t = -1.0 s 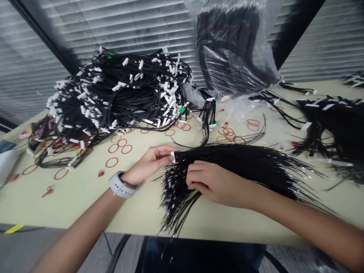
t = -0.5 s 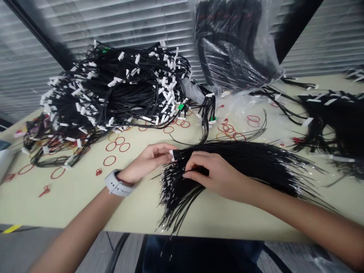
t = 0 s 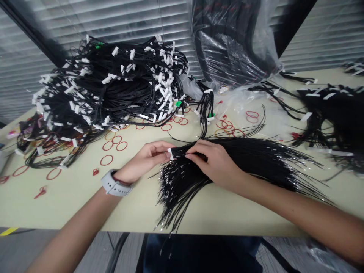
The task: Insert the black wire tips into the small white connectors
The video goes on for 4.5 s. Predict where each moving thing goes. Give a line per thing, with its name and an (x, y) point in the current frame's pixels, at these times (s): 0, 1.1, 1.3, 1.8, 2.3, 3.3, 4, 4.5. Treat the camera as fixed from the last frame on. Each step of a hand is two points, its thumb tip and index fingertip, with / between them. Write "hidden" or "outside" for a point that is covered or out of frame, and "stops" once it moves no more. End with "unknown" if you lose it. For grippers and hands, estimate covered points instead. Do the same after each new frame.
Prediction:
black wire harness with white connectors: (199, 140) (200, 141) (200, 141) (201, 142) (202, 141) (202, 140) (204, 138) (203, 134)
right hand: (189, 154)/(187, 157) (194, 154)/(192, 159) (195, 157)/(192, 161) (190, 159)/(188, 164) (189, 157)/(185, 160) (187, 157)/(182, 150) (188, 157)/(182, 143) (192, 150)/(187, 153)

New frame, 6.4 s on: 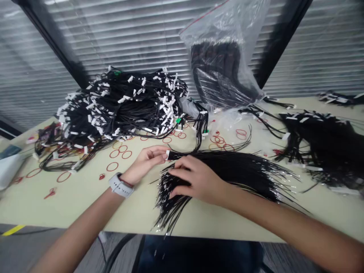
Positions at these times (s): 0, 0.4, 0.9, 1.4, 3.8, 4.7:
black wire harness with white connectors: (196, 149) (197, 140) (197, 133) (197, 139) hidden hidden
left hand: (169, 155)/(171, 148) (173, 146)/(173, 142) (189, 149)/(186, 153) (158, 182)/(157, 187) (226, 178)/(206, 153) (207, 188)/(204, 162)
right hand: (169, 199)/(168, 175) (182, 152)/(183, 150) (185, 143)/(191, 147) (188, 135)/(197, 138) (309, 101)/(318, 100) unknown

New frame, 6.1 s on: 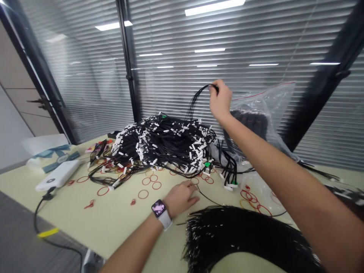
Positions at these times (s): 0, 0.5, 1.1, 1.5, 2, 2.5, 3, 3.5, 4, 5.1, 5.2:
black wire harness with white connectors: (206, 86) (220, 117) (240, 169) (242, 184) (250, 192) (243, 194) stops
left hand: (200, 197)/(198, 191) (193, 174)/(189, 167) (209, 200)/(208, 201) (197, 193)/(205, 192) (206, 198)/(210, 193) (201, 203)/(210, 196) (204, 204)/(204, 197) (203, 199)/(204, 195) (205, 201)/(205, 196) stops
right hand: (210, 90)/(205, 90) (231, 122)/(229, 125) (256, 173)/(247, 171) (252, 196)/(242, 189) (221, 230)/(224, 240) (223, 205)/(222, 211) (215, 198)/(216, 203) (215, 198)/(214, 202) (218, 199)/(218, 205) (218, 204)/(219, 209) (218, 204)/(219, 210)

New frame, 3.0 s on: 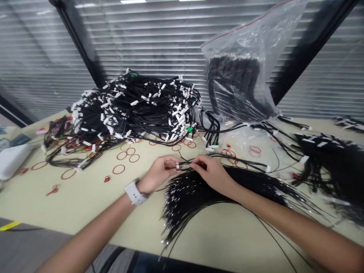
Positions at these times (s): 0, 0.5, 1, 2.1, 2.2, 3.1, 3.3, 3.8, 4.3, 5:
left hand: (183, 171)/(182, 165) (181, 167)/(182, 163) (183, 168)/(183, 164) (183, 170)/(184, 164) (183, 170)/(184, 163) (184, 171)/(186, 168) (185, 172)/(186, 169) (189, 176)/(189, 171) (185, 169)/(186, 164) (186, 169)/(186, 163)
right hand: (193, 164)/(194, 169) (194, 164)/(192, 167) (196, 164)/(197, 170) (197, 169)/(198, 173) (197, 169)/(198, 174) (196, 166)/(195, 172) (195, 167)/(195, 172) (193, 171)/(193, 176) (193, 169)/(187, 165) (195, 167)/(193, 171)

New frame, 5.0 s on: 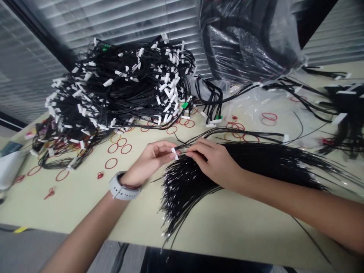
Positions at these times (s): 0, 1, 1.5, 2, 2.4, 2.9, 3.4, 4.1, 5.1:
black wire harness with white connectors: (226, 130) (229, 130) (228, 131) (228, 130) (228, 130) (230, 130) (232, 131) (236, 133) (236, 137)
single black wire with metal tips: (243, 176) (245, 178) (246, 170) (246, 174) (245, 177) (246, 178) (248, 178) (251, 180) (252, 182)
left hand: (179, 155)/(180, 148) (183, 163)/(185, 156) (177, 151)/(178, 146) (180, 155)/(181, 149) (181, 158)/(183, 151) (183, 160)/(185, 153) (184, 162)/(186, 155) (183, 164)/(187, 158) (182, 160)/(183, 151)
right hand: (190, 151)/(188, 157) (190, 156)/(188, 162) (197, 141)/(187, 140) (192, 151)/(186, 154) (194, 154)/(187, 157) (192, 154)/(184, 159) (190, 154)/(188, 148) (190, 155)/(186, 153) (189, 155)/(187, 160)

